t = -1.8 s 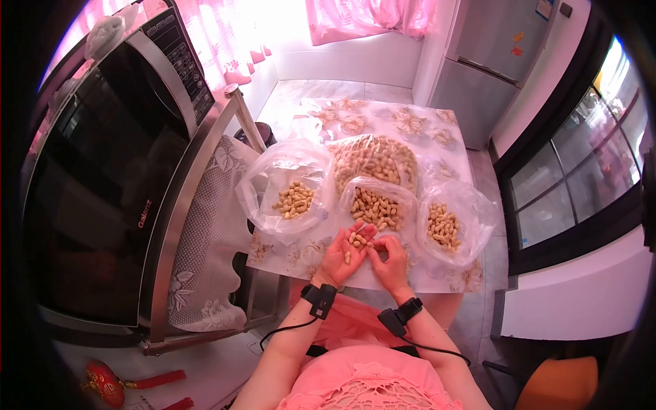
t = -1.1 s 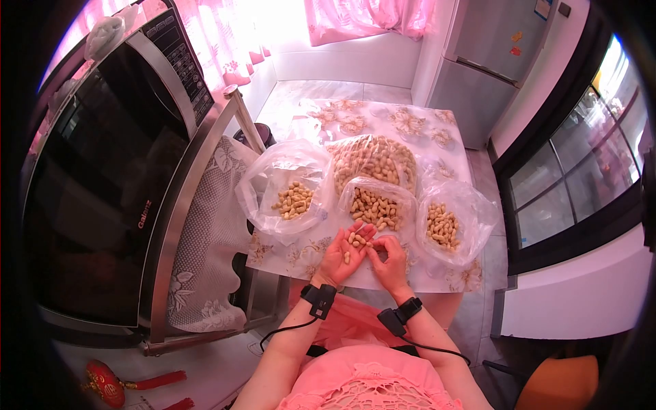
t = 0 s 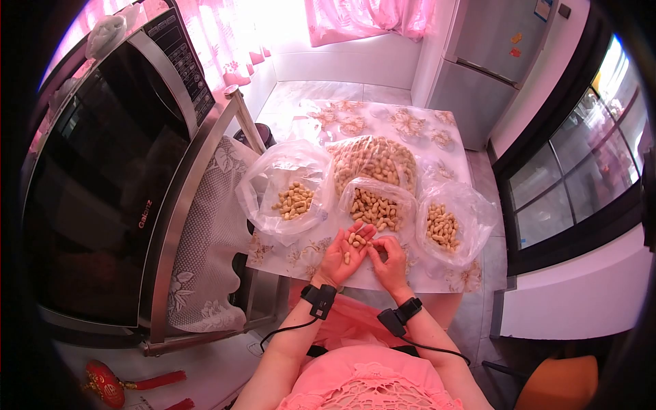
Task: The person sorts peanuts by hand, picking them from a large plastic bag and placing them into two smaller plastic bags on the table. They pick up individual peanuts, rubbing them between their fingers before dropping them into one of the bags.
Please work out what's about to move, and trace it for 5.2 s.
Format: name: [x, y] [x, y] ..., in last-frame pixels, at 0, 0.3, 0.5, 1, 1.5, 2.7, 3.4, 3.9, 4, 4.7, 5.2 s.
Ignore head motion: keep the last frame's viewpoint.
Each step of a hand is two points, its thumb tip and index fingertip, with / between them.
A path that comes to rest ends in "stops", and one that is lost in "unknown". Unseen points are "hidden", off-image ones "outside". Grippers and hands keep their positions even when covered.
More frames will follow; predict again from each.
peanut in shell: hidden hidden hidden hidden [366, 245] [366, 244] [366, 244] [366, 244] [366, 245] [401, 235] hidden

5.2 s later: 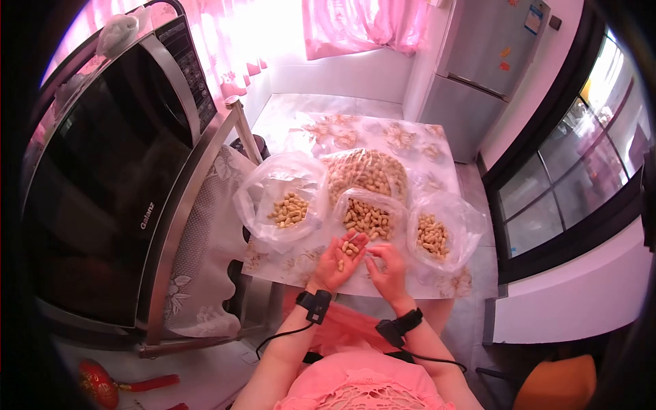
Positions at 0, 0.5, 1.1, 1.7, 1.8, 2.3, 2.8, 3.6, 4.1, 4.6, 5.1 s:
peanut in shell: hidden hidden hidden hidden hidden hidden hidden hidden [430, 247] [442, 245] [443, 250]
right hand: [370, 257]/[374, 250] [352, 258]/[352, 250] [365, 251]/[371, 247] [364, 251]/[370, 248] [365, 250]/[371, 248] [369, 249]/[371, 247] [364, 253]/[369, 249] [432, 246]/[437, 240] [429, 251]/[432, 242] [442, 248]/[444, 238] [443, 251]/[447, 246]

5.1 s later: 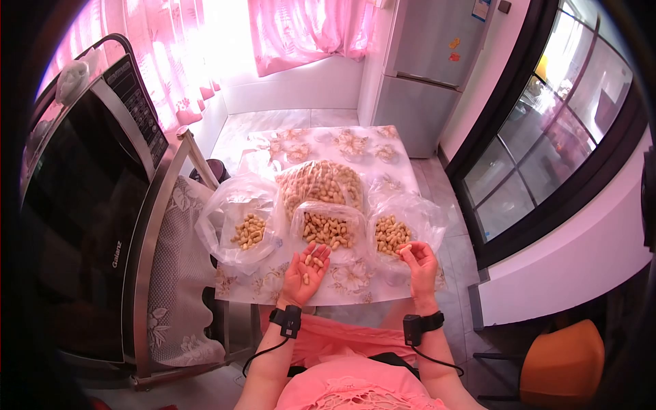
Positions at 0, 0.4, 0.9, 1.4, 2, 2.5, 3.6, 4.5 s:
handful of peanuts: [313, 263] [312, 264] [311, 263] [308, 276] [313, 263] stops
peanut in shell: [405, 249] [398, 251] [344, 244] [278, 231] hidden hidden hidden hidden
right hand: [405, 250]/[408, 244] [398, 252]/[400, 245] [345, 250]/[346, 239] [281, 237]/[280, 223] [396, 218]/[392, 213] [405, 219]/[403, 214] [401, 227]/[397, 222] [402, 227]/[402, 223]

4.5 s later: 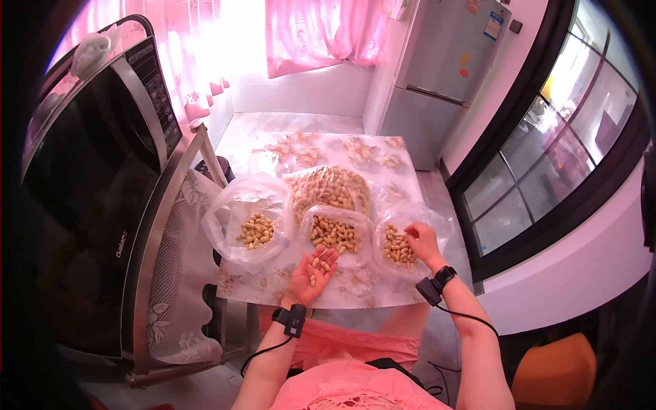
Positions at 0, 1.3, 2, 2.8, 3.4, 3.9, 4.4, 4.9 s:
right hand: [407, 236]/[407, 232] [313, 283]/[316, 272] [340, 283]/[339, 278] [402, 325]/[405, 323] [391, 339]/[394, 335] [383, 359]/[385, 355] [400, 323]/[403, 319] [326, 333]/[323, 323]

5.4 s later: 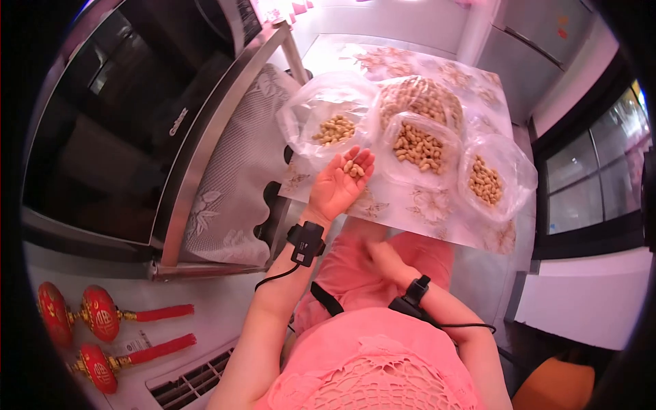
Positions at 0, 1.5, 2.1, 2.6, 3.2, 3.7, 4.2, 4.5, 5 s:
handful of peanuts: [354, 169] [378, 182] [373, 197] [386, 193] [383, 199] [369, 194] [400, 183] stops
left hand: [336, 153]/[356, 146] [363, 167]/[381, 163] [366, 182]/[382, 177] [383, 175]/[398, 173] [380, 183]/[395, 179] [359, 179]/[376, 174] [381, 165]/[403, 162] [381, 164]/[408, 162] [384, 164]/[409, 163]
right hand: [362, 260]/[364, 250] [435, 284]/[438, 278] [436, 293]/[440, 282] [440, 299]/[444, 293] [451, 277]/[455, 276] [479, 247]/[481, 243] [433, 236]/[434, 230] [411, 192]/[417, 183] [415, 194]/[420, 187]

